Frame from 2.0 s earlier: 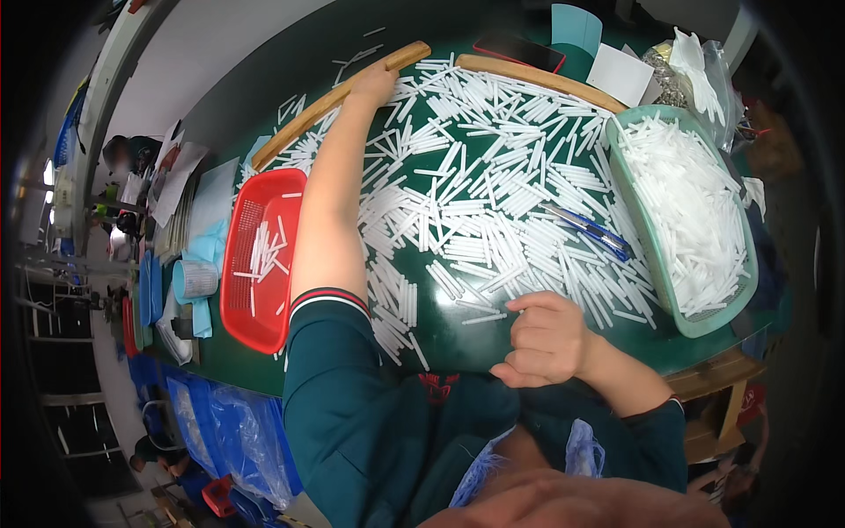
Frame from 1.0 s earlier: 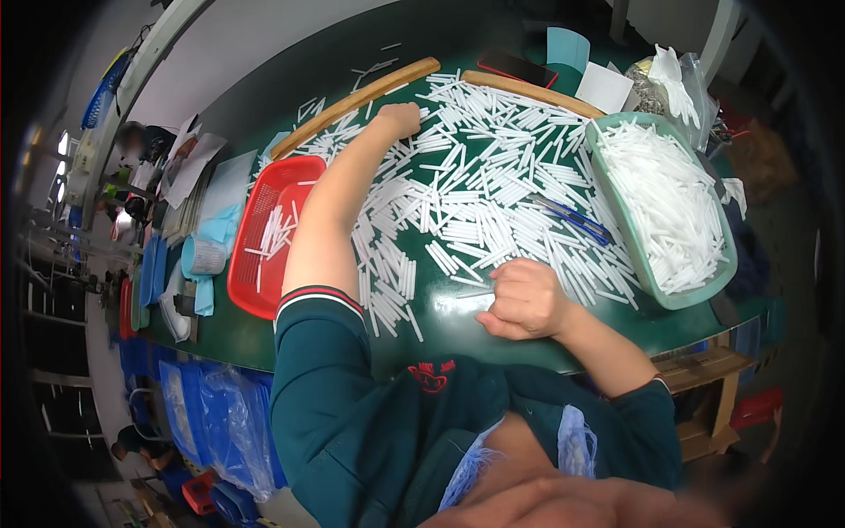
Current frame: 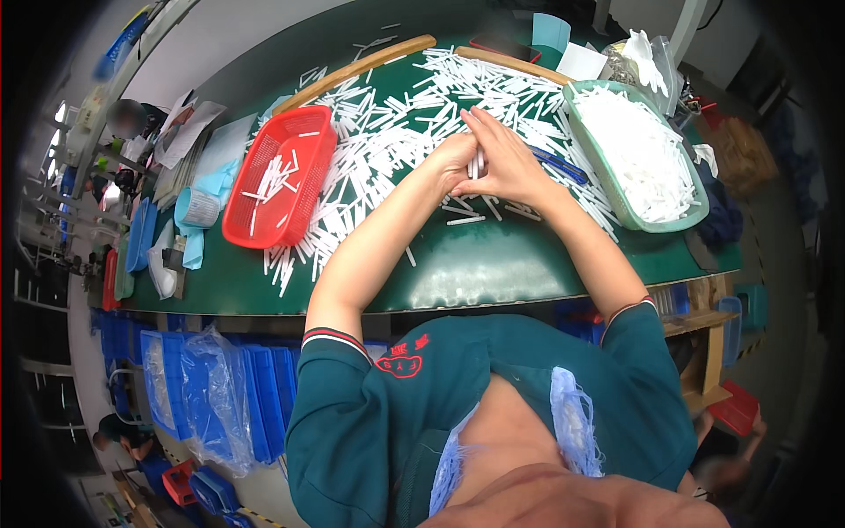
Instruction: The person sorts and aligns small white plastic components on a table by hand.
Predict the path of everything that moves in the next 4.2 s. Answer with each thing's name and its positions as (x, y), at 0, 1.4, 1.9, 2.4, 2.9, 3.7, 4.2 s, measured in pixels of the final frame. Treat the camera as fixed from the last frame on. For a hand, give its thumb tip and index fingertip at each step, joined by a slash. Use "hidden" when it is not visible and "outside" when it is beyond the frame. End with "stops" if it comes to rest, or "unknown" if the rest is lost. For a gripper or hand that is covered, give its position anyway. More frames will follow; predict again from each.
first bunch of white plastic tubes: (474, 161) (469, 210) (472, 209) (464, 202) (459, 202) (474, 217) (472, 213)
left hand: (495, 126)/(506, 131) (457, 183)/(493, 189) (426, 167)/(499, 185) (406, 168)/(489, 184) (403, 164)/(494, 181) (425, 171)/(504, 196) (425, 172)/(502, 195)
right hand: (459, 185)/(471, 105) (479, 246)/(472, 161) (478, 245)/(473, 154) (485, 248)/(478, 203) (477, 275)/(463, 234) (478, 244)/(467, 188) (478, 228)/(474, 193)

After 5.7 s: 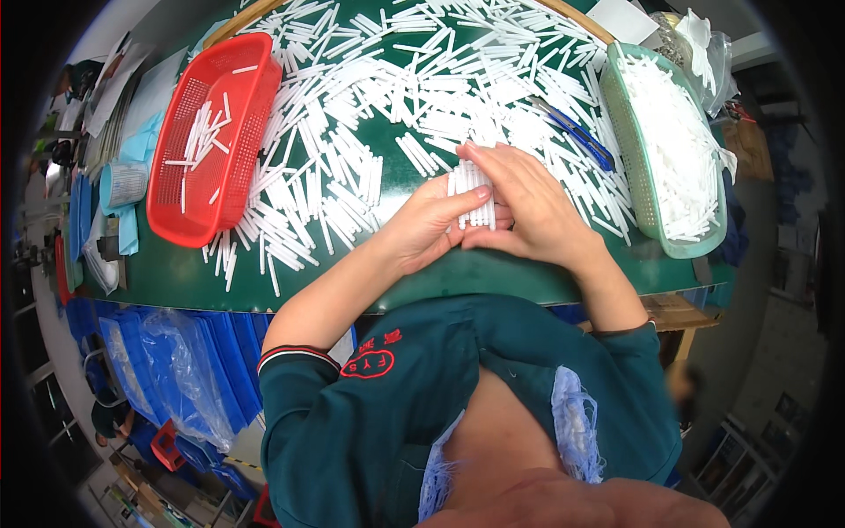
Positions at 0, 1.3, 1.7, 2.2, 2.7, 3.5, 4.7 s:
first bunch of white plastic tubes: (471, 194) (455, 177) (457, 176) (462, 176) stops
right hand: (474, 240)/(472, 147) (482, 231)/(469, 162) (484, 222)/(474, 159) (477, 231)/(456, 174) (474, 235)/(455, 179) (488, 212)/(506, 117) unknown

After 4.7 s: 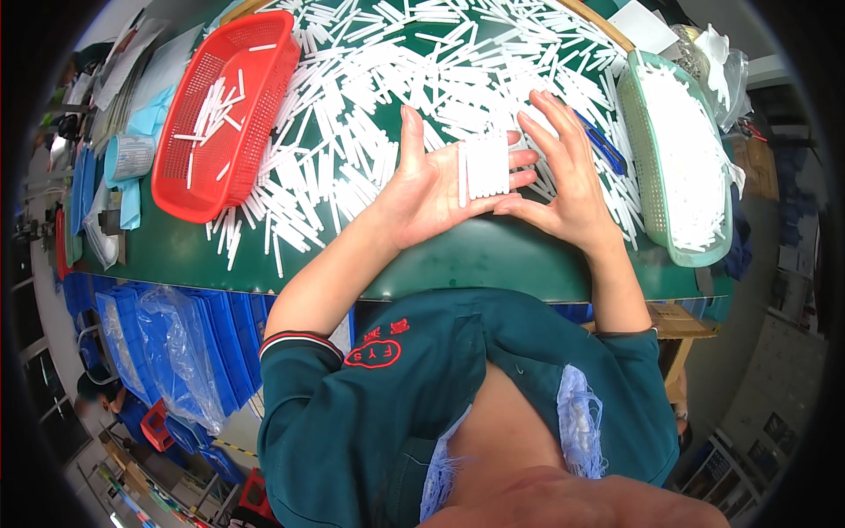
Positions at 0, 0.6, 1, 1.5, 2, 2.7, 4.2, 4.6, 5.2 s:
first bunch of white plastic tubes: (483, 168) (254, 66) (217, 97) hidden hidden hidden hidden hidden hidden
second bunch of white plastic tubes: hidden hidden hidden hidden hidden hidden (456, 90) (425, 110) (469, 179)
left hand: (390, 101)/(514, 135) (268, 55)/(283, 46) (231, 65)/(226, 63) outside (425, 3)/outside (439, 7)/outside (477, 55)/(483, 67) (408, 70)/(420, 64) (475, 160)/(497, 156)

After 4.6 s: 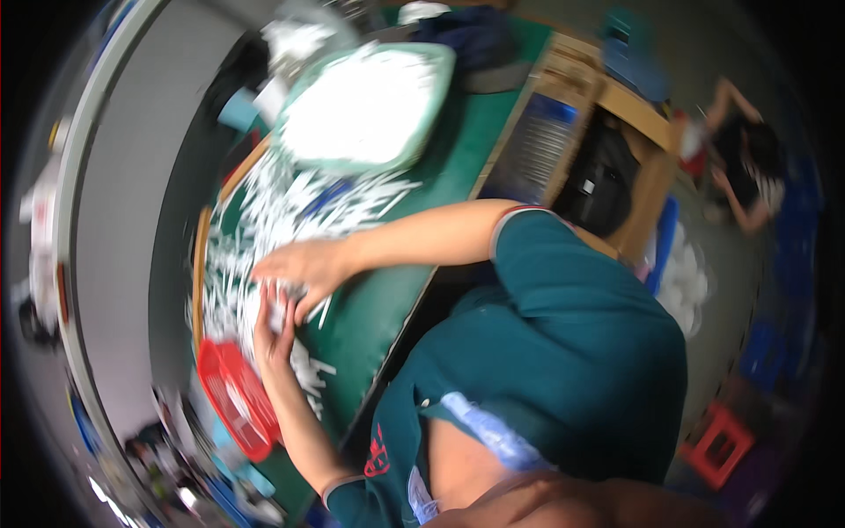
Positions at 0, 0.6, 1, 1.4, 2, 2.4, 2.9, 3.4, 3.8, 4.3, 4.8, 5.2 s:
second bunch of white plastic tubes: (279, 304) (317, 307) (325, 308) (329, 309) (316, 308) (318, 309) (334, 306) (338, 306) (334, 305) (336, 304) (326, 307) (320, 300)
single white plastic tube: hidden hidden hidden hidden hidden hidden hidden (329, 301) (315, 288) (282, 214) hidden hidden
left hand: (261, 295)/(266, 281) (307, 297)/(321, 275) (319, 292)/(328, 275) (327, 293)/(337, 277) (307, 307)/(317, 277) (311, 306)/(321, 278) (336, 304)/(343, 279) (339, 304)/(348, 280) (328, 301)/(341, 276) (334, 302)/(347, 277) (308, 301)/(329, 278) (275, 311)/(327, 266)
right hand: (302, 317)/(256, 275) (345, 320)/(276, 285) (348, 329)/(280, 302) (349, 331)/(286, 305) (335, 302)/(276, 270) (344, 305)/(292, 285) (325, 299)/(314, 292) (327, 296)/(323, 292) (309, 274)/(309, 280) (291, 203)/(288, 209) (287, 228)/(294, 242) (344, 318)/(282, 284)

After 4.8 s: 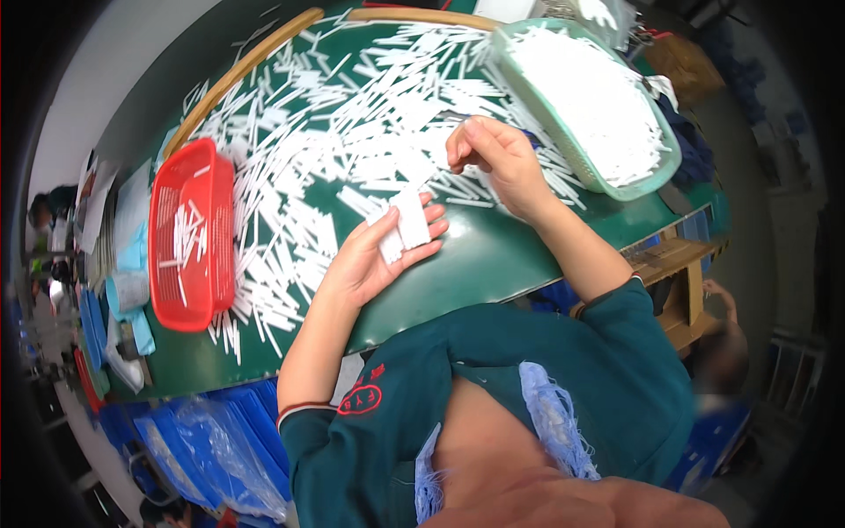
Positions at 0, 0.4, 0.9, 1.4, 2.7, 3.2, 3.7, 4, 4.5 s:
second bunch of white plastic tubes: (403, 224) (413, 217) (206, 278) (142, 376) (92, 351) (133, 371) (79, 384) hidden hidden
clear plastic bag: (121, 359) (121, 359) (121, 359) (121, 359) (120, 349) (120, 349) (114, 362) (77, 394) outside
left hand: (394, 205)/(425, 197) (340, 182)/(436, 186) (215, 270)/(226, 257) (141, 366)/(141, 367) (101, 339)/(103, 349) (137, 365)/(134, 371) (75, 363)/(81, 370) unknown
right hand: (473, 127)/(454, 142) (423, 255)/(394, 168) (433, 219)/(418, 164) (461, 195)/(444, 179) (499, 235)/(488, 208) (500, 230)/(493, 199) (504, 233)/(498, 204) (493, 236)/(485, 205) (367, 289)/(329, 179)

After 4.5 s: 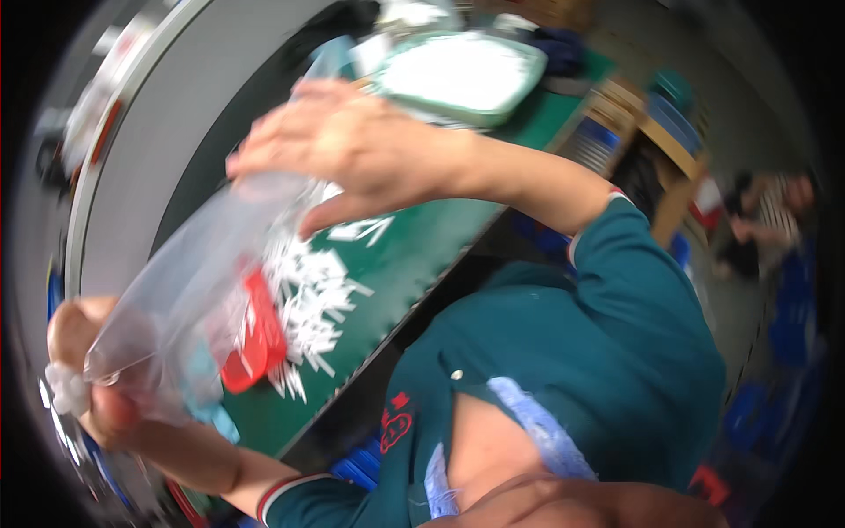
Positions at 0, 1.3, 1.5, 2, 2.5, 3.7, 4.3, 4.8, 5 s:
second bunch of white plastic tubes: (69, 389) (285, 270) (358, 230) (373, 233) (364, 237) (370, 236) (375, 234) (377, 233) (363, 234)
clear plastic bag: (191, 290) (713, 183) (735, 182) hidden hidden hidden hidden hidden hidden
left hand: (105, 360)/(104, 303) (287, 231)/(300, 234) (344, 210)/(354, 208) (370, 217)/(381, 209) (363, 221)/(376, 208) (367, 219)/(381, 207) (375, 222)/(391, 209) (378, 220)/(392, 210) (341, 224)/(376, 202)
right hand: (319, 223)/(266, 159) (773, 152)/(752, 123) (570, 105)/(530, 47) (387, 254)/(342, 220) (400, 240)/(353, 207) (394, 235)/(354, 208) (400, 248)/(349, 205) (396, 258)/(344, 209) (411, 257)/(359, 225)

